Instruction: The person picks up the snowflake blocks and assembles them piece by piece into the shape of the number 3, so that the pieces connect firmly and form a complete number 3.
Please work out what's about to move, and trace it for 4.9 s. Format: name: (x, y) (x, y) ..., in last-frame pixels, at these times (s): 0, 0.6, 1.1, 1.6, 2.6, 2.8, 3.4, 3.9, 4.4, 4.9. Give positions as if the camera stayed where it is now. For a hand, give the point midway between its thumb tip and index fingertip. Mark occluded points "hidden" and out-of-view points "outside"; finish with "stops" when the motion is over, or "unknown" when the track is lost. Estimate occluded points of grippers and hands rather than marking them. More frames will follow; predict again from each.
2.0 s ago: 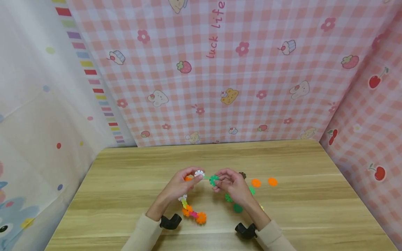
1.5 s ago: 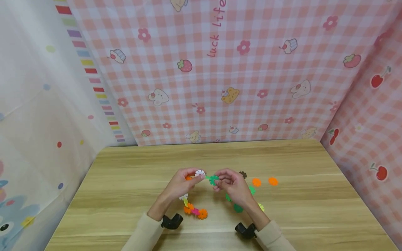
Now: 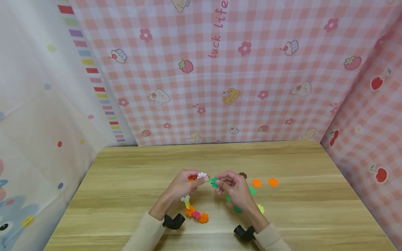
multicolored snowflake block chain: (187, 199) (186, 198) (184, 199) (185, 200) (187, 199) (187, 199) (188, 199) (198, 186) (198, 185) (201, 186)
dark green snowflake block: (215, 183) (216, 184) (215, 191) (215, 194) (218, 194) (218, 196) (220, 194) (218, 196) stops
yellow snowflake block: hidden hidden (226, 186) (225, 186) (226, 183) (226, 183) (226, 178) (219, 180) stops
left hand: (207, 177) (204, 176) (205, 180) (204, 182) (207, 182) (207, 182) (207, 183) (210, 184) stops
right hand: (214, 178) (217, 177) (227, 173) (224, 180) (226, 180) (226, 179) (225, 173) (219, 176) stops

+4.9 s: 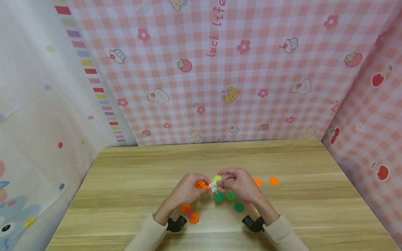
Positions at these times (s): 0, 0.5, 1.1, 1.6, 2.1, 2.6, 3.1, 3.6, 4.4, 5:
dark green snowflake block: (219, 197) (221, 199) (218, 199) (218, 200) (223, 200) (223, 200) (215, 205) (214, 205) (215, 204) (217, 202)
yellow snowflake block: (217, 179) (215, 176) (215, 177) (215, 178) (213, 177) (213, 178) (211, 184) (209, 184) (209, 183) (211, 181)
light green snowflake block: (231, 196) (231, 196) (231, 196) (231, 196) (231, 196) (231, 196) (231, 196) (231, 196) (231, 197) (226, 175)
right hand: (217, 177) (213, 175) (214, 176) (214, 176) (211, 175) (211, 176) (226, 167) (229, 189) (230, 193) (226, 170)

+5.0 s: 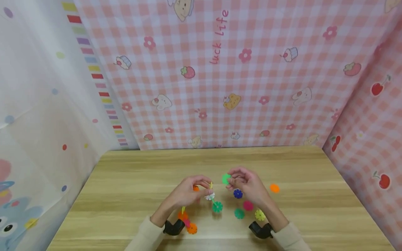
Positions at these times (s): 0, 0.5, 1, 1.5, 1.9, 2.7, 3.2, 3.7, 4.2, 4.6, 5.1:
multicolored snowflake block chain: (196, 190) (198, 192) (198, 191) (198, 191) (197, 193) (201, 199) stops
light green snowflake block: (227, 179) (217, 180) (215, 182) (215, 184) (213, 186) (209, 180) stops
blue snowflake block: (238, 193) (238, 193) (238, 193) (238, 193) (238, 193) (238, 193) (238, 193) (239, 192) (240, 189) (232, 181) (223, 179)
right hand: (227, 175) (218, 176) (217, 179) (216, 182) (216, 181) (238, 184) (234, 189) (236, 190) (236, 185) (229, 178) (221, 176)

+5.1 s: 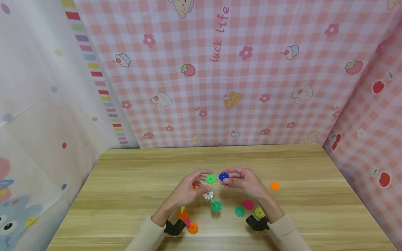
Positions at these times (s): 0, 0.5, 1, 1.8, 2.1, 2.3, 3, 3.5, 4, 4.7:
multicolored snowflake block chain: (202, 197) (203, 197) (203, 198) (204, 197) (203, 197) (203, 198) (201, 199) (196, 201) stops
blue snowflake block: (224, 177) (221, 177) (220, 177) (219, 176) (219, 176) (219, 177) (214, 177) (210, 177) (210, 177) (208, 174)
dark green snowflake block: (239, 211) (239, 211) (239, 211) (239, 211) (239, 211) (239, 211) (239, 211) (239, 211) (240, 210) (231, 185)
right hand: (222, 174) (219, 175) (219, 173) (217, 171) (217, 172) (217, 171) (236, 190) (235, 206) (236, 208) (230, 181)

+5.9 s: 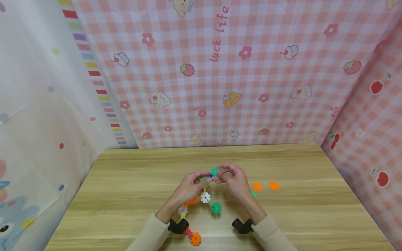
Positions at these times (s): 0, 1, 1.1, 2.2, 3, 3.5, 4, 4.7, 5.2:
light green snowflake block: (204, 181) (206, 186) (207, 187) (205, 188) stops
yellow snowflake block: (259, 214) (259, 214) (259, 214) (259, 214) (259, 213) (260, 210) (247, 195) (225, 180) (222, 179)
right hand: (216, 167) (213, 170) (214, 170) (255, 204) (255, 210) (255, 206) (247, 190) (224, 177) (222, 176)

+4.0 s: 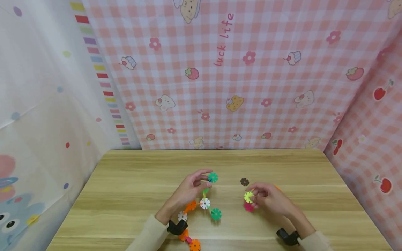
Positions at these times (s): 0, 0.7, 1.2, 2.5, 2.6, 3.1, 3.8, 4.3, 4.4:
yellow snowflake block: (249, 197) (227, 182) (224, 181) (223, 176) (222, 176) (222, 178) (219, 177) (216, 175) (215, 175)
right hand: (249, 193) (227, 180) (224, 178) (222, 172) (223, 172) (223, 173) (244, 193) (244, 202) (245, 203)

